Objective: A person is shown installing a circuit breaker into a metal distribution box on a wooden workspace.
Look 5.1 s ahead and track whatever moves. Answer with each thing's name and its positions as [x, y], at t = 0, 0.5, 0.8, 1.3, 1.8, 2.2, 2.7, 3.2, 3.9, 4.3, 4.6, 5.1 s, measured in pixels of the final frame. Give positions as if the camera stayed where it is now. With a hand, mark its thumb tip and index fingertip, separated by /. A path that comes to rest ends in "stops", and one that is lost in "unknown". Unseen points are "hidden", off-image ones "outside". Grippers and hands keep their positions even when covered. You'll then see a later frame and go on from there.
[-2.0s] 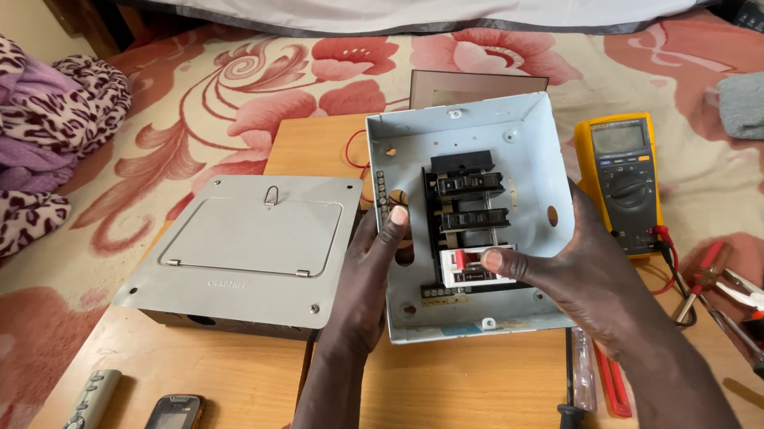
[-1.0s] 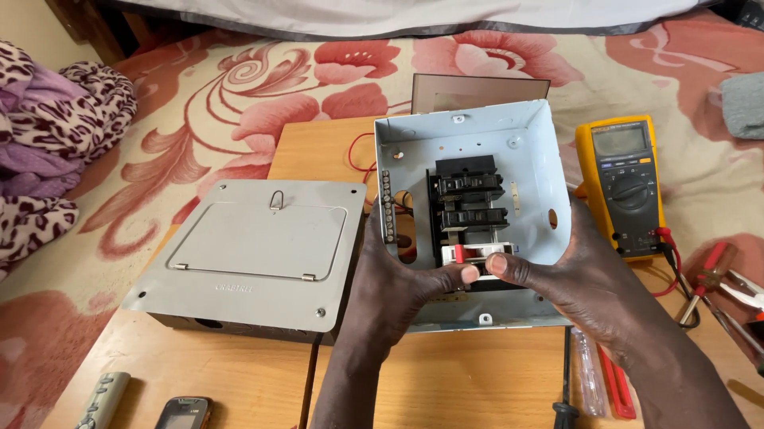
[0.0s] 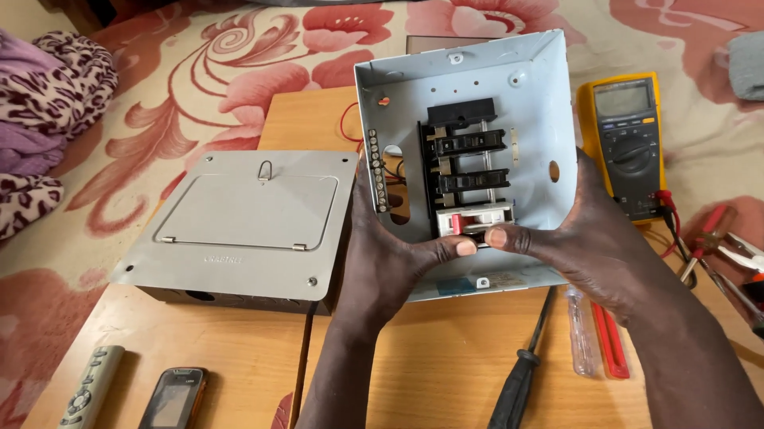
light blue metal distribution box: [466, 169] [464, 173] [468, 178] [459, 186] [459, 184] [455, 184] [457, 184] [459, 184] [455, 181] [448, 186] stops
white circuit breaker with red switch: [475, 223] [475, 235] [477, 245] [472, 252] [472, 246] [468, 247] [474, 250] [487, 248] [483, 235] [477, 232] stops
left hand: [474, 240]/[379, 143] [422, 189]/[387, 174] [384, 176]/[397, 206] [376, 183]/[383, 159] [381, 177]/[388, 198] [380, 177]/[383, 201] [382, 183]/[386, 156] [386, 181]/[394, 174] [384, 175]/[392, 180] [377, 177]/[384, 171] [373, 177]/[385, 175] [373, 171]/[380, 191]
right hand: [490, 230]/[573, 133] [565, 118]/[578, 151] [573, 132]/[572, 170] [562, 127]/[565, 156] [552, 124]/[567, 147] [569, 126]/[553, 137] [581, 133]/[556, 155] [518, 192]/[583, 133] [458, 257]/[580, 143] [430, 250]/[494, 198] [445, 246]/[511, 200] [455, 240]/[500, 187]

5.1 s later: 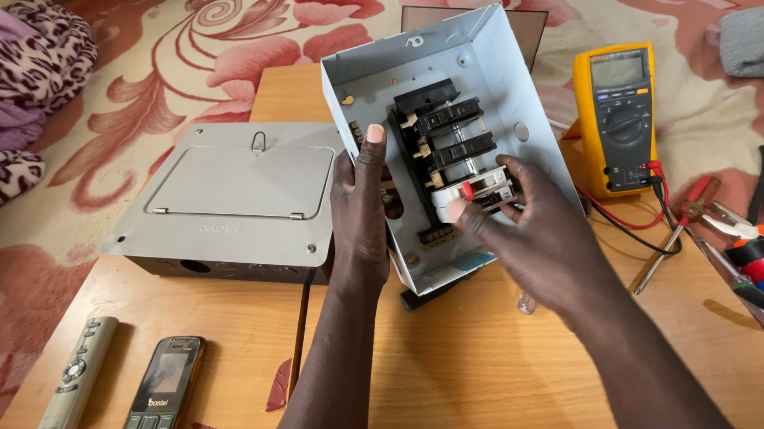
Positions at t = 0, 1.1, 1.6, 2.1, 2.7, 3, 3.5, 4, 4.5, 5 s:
light blue metal distribution box: [449, 145] [460, 142] [458, 135] [460, 131] [459, 131] [459, 130] [462, 125] [457, 120] [451, 119] [446, 122]
white circuit breaker with red switch: [474, 194] [480, 199] [476, 194] [470, 195] [472, 196] [471, 195] [470, 196] [468, 194] [463, 190] [463, 182]
black-handled screwdriver: [430, 293] [430, 293] [430, 293] [430, 293] [430, 293] [430, 293] [430, 293] [430, 293] [430, 293] [450, 254]
left hand: [374, 132]/[379, 157] [385, 131]/[390, 147] [399, 132]/[352, 113] [393, 156]/[362, 99] [394, 162]/[378, 102] [396, 161]/[382, 104] [384, 161]/[371, 107] [378, 157]/[375, 121] [375, 157]/[365, 109] [380, 142]/[362, 100]
right hand: [455, 204]/[498, 155] [451, 210]/[483, 181] [441, 210]/[496, 161] [509, 201]/[511, 212] [471, 248]/[465, 255] [468, 252]/[467, 254] [429, 309]/[398, 276] [424, 300]/[403, 282] [452, 293]/[444, 285] [487, 293]/[471, 246]

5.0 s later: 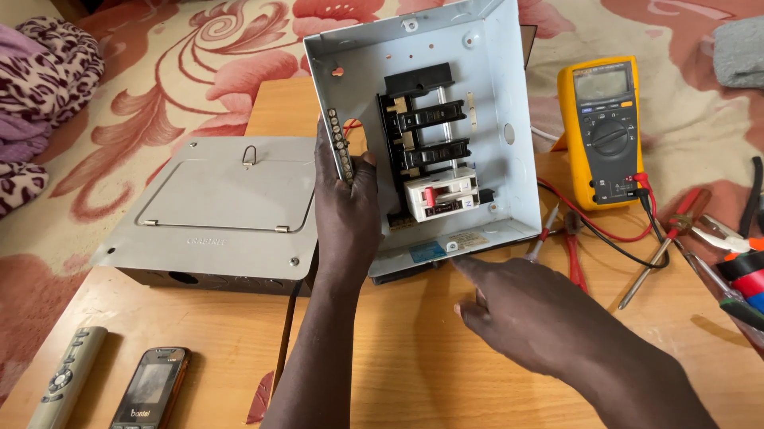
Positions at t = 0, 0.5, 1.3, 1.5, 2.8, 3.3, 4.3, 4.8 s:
light blue metal distribution box: [425, 136] [427, 136] [448, 143] [450, 142] [459, 160] stops
white circuit breaker with red switch: [443, 195] [444, 197] [447, 222] [447, 222] [461, 240] [463, 235] [462, 225] [463, 225]
black-handled screwdriver: [424, 268] [516, 342] [542, 351] [542, 351] hidden hidden hidden hidden
left hand: [360, 156]/[343, 115] [360, 164]/[334, 115] [369, 172]/[367, 129] [370, 173]/[371, 131] [405, 187]/[356, 163] [372, 210]/[374, 198] [364, 216]/[385, 211] [379, 190]/[388, 214]
right hand: [469, 306]/[456, 259] [503, 302]/[520, 309] [511, 259]/[521, 215] [538, 285]/[539, 244] [576, 170]/[558, 176] [617, 169]/[586, 188] [527, 213]/[511, 180] [518, 188]/[526, 148]

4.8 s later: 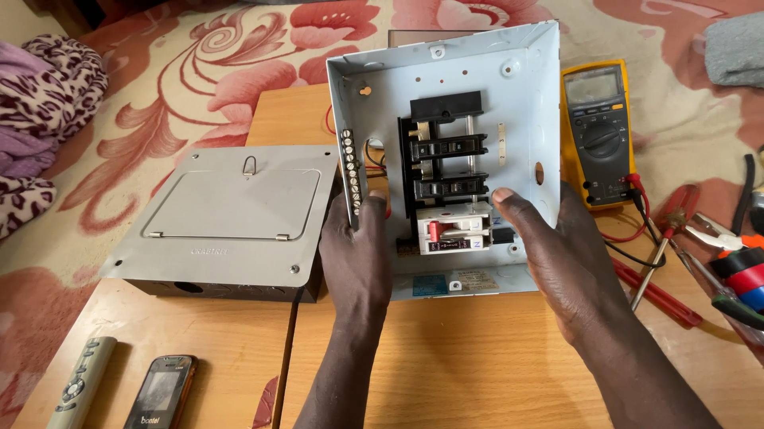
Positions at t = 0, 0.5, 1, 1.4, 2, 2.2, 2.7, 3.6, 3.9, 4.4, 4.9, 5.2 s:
left hand: [372, 197]/[382, 220] [383, 192]/[389, 206] [400, 196]/[392, 203] [410, 201]/[383, 219] [393, 213]/[388, 212] [400, 205]/[384, 216] [397, 189]/[384, 211] [409, 187]/[380, 223] [408, 200]/[388, 214] [409, 217]/[389, 213] stops
right hand: [504, 192]/[513, 152] [500, 210]/[512, 172] [502, 215]/[511, 173] [504, 219]/[513, 181] [503, 219]/[512, 181] [504, 217]/[512, 185] [501, 217]/[512, 183] [506, 216]/[515, 170] [508, 213]/[516, 181] stops

